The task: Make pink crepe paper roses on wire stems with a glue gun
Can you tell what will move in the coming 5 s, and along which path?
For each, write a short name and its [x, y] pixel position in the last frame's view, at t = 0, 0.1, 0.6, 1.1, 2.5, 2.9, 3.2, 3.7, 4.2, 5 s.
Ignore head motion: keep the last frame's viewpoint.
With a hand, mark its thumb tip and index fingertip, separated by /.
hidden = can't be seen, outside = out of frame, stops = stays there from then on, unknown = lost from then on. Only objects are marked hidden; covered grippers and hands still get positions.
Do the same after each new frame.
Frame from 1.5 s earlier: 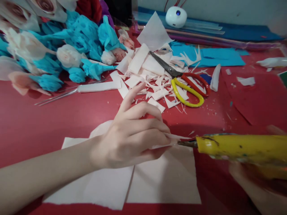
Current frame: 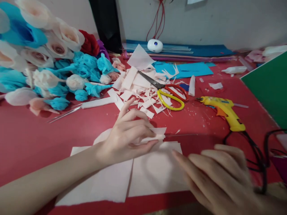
pink crepe paper bud on a wire stem: [153, 135] [154, 135] [154, 135] [154, 136] [156, 138] [153, 138] [153, 138] [149, 128] [128, 99] [144, 116]
left hand: [158, 137]/[152, 139] [157, 137]/[153, 138] [158, 138]/[153, 137] [157, 138]/[155, 140] [156, 146]/[155, 142] [155, 143]/[159, 134] [155, 142]/[159, 133] [149, 133]/[155, 123] [131, 107]/[131, 87] [145, 127]/[150, 110]

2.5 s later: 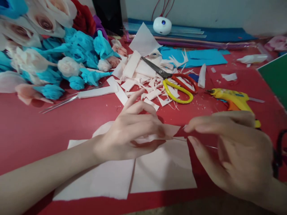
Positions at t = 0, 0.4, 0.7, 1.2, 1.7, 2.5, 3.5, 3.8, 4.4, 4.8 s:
pink crepe paper bud on a wire stem: [162, 133] [159, 133] [160, 134] [155, 122] [131, 85] [152, 107] [167, 104] [166, 102] [159, 118] [141, 97]
left hand: [163, 142]/[162, 138] [161, 138]/[168, 129] [161, 138]/[169, 128] [156, 128]/[165, 116] [135, 97]/[135, 69] [153, 120]/[162, 98] unknown
right hand: [190, 137]/[187, 128] [174, 143]/[176, 138] [175, 139]/[176, 145] [191, 132]/[186, 138] [230, 98]/[227, 92] [189, 131]/[172, 122] [200, 130]/[187, 141] [194, 133]/[183, 143] [180, 148]/[172, 153] [187, 142]/[183, 153]

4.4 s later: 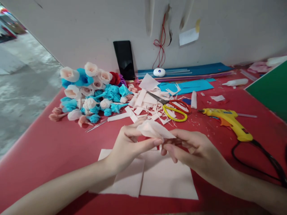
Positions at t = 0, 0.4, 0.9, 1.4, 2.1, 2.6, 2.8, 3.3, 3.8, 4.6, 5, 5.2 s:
pink crepe paper bud on a wire stem: [154, 130] [145, 121] [126, 99] [147, 119] [155, 129] [154, 129] [153, 129] [152, 128] [149, 122] [153, 129] stops
left hand: [161, 140]/[163, 149] [155, 134]/[142, 148] [136, 106]/[118, 126] [154, 126]/[150, 134] [159, 135]/[158, 140] [158, 135]/[155, 143] [158, 134]/[151, 145] [157, 135]/[153, 143] [154, 130]/[153, 132] [157, 139]/[159, 141] [159, 138]/[160, 143] [160, 138]/[161, 142]
right hand: [166, 146]/[162, 149] [169, 143]/[167, 148] [180, 122]/[176, 123] [181, 119]/[179, 121] [183, 120]/[180, 120] [191, 109]/[184, 113] [185, 112]/[182, 114] [178, 112]/[177, 109] [168, 136]/[161, 136] [167, 145]/[172, 152] [167, 143]/[174, 152] [168, 141]/[170, 148]

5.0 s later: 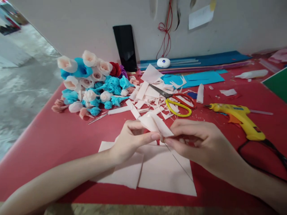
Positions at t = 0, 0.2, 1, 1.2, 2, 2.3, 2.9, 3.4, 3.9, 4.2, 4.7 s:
pink crepe paper bud on a wire stem: [154, 124] [155, 124] [150, 116] [150, 116] [159, 114] [162, 112] [164, 117] [163, 119] [163, 124] stops
left hand: [158, 134]/[160, 139] [160, 134]/[160, 139] [153, 124]/[148, 133] [153, 123]/[148, 131] [171, 120]/[163, 129] [170, 125]/[168, 128] [173, 129]/[173, 128] [177, 133]/[172, 129] [177, 138]/[176, 128] [177, 137]/[175, 131] [178, 136]/[172, 129]
right hand: [167, 140]/[174, 150] [168, 138]/[171, 145] [184, 105]/[183, 102] [182, 112]/[171, 103] [171, 133]/[168, 145] [175, 133]/[168, 140] [172, 134]/[171, 141] [175, 134]/[173, 147] [177, 136]/[182, 152] [178, 138]/[179, 150] [180, 135]/[178, 142]

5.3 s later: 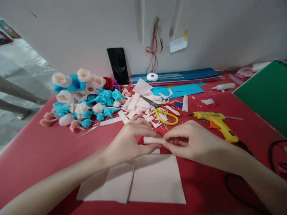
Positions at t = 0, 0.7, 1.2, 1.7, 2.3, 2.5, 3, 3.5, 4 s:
pink crepe paper bud on a wire stem: [154, 140] [155, 141] [154, 136] [153, 137] [153, 140] [151, 141] [131, 131] [139, 141] [152, 147]
left hand: [160, 144]/[165, 143] [162, 143]/[160, 143] [159, 140]/[162, 136] [158, 140]/[161, 136] [158, 142]/[159, 140] [156, 143]/[157, 141] [136, 135]/[138, 133] [144, 143]/[146, 142] [157, 150]/[156, 149]
right hand: [166, 144]/[168, 151] [166, 145]/[166, 150] [167, 140]/[162, 140] [170, 140]/[165, 141] [175, 117]/[172, 116] [166, 139]/[163, 141] [179, 130]/[177, 135] [172, 118]/[179, 122] [169, 122]/[164, 119]

